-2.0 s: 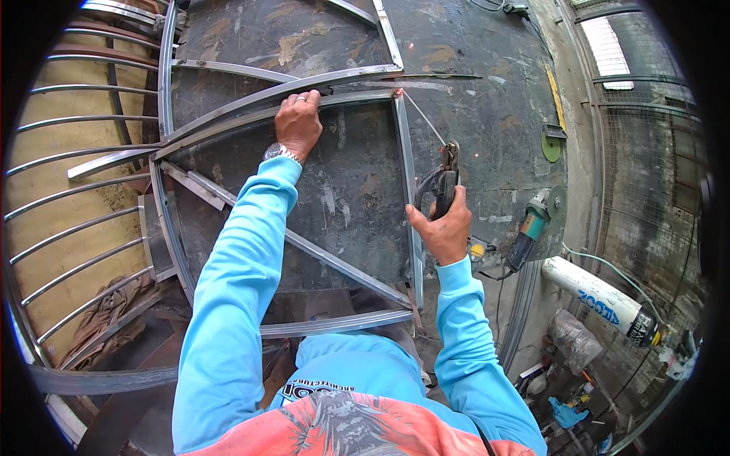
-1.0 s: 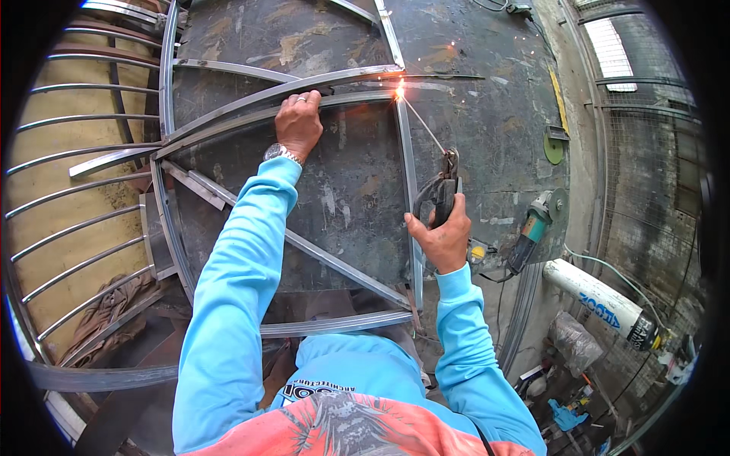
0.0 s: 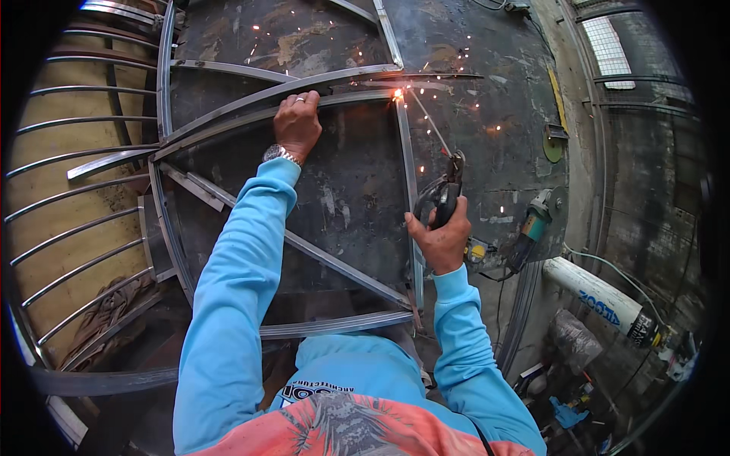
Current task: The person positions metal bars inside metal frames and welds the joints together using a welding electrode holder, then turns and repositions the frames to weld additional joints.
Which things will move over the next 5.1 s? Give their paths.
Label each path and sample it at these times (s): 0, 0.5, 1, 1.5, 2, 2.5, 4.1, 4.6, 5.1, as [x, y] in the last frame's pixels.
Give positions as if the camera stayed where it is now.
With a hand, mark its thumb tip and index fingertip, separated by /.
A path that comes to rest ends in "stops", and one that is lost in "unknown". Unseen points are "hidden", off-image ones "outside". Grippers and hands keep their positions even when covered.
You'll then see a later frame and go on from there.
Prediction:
black welding electrode holder with rod: [448, 193] [442, 190] [439, 191] [447, 192] [441, 190] [448, 194] [401, 387] [391, 389] [398, 383]
left hand: [313, 104]/[314, 102] [312, 105]/[316, 98] [318, 104]/[316, 100] [316, 106]/[316, 101] [314, 106]/[317, 97] [316, 105]/[316, 100] [369, 347]/[368, 339] [381, 401]/[376, 393] [389, 398]/[383, 391]
right hand: [409, 214]/[441, 206] [406, 214]/[437, 202] [404, 216]/[436, 204] [408, 214]/[440, 204] [404, 212]/[435, 202] [405, 211]/[438, 203] [379, 385]/[398, 381] [370, 388]/[390, 383] [376, 386]/[396, 380]

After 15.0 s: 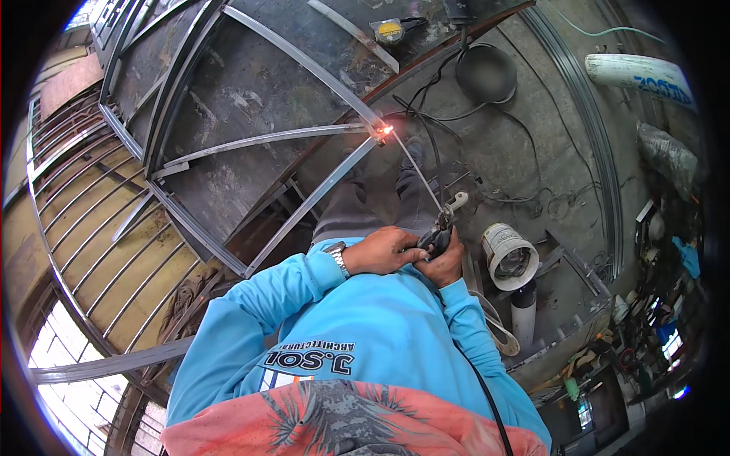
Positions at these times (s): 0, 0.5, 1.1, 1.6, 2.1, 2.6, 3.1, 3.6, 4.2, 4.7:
black welding electrode holder with rod: [439, 237] [436, 233] [436, 230] [456, 227] [386, 227] [300, 271] [287, 267] [288, 261] stops
left hand: [426, 258]/[419, 252] [424, 254]/[423, 249] [421, 250]/[424, 245] [439, 254]/[434, 243] [395, 260]/[374, 222] [308, 286]/[310, 265] [292, 278]/[300, 262] [294, 273]/[302, 257] [289, 276]/[297, 258] [297, 271]/[303, 253]
right hand: [414, 251]/[435, 229] [413, 248]/[434, 229] [412, 245]/[433, 227] [420, 248]/[447, 216] [383, 257]/[379, 218] [325, 287]/[306, 265] [308, 283]/[291, 264] stops

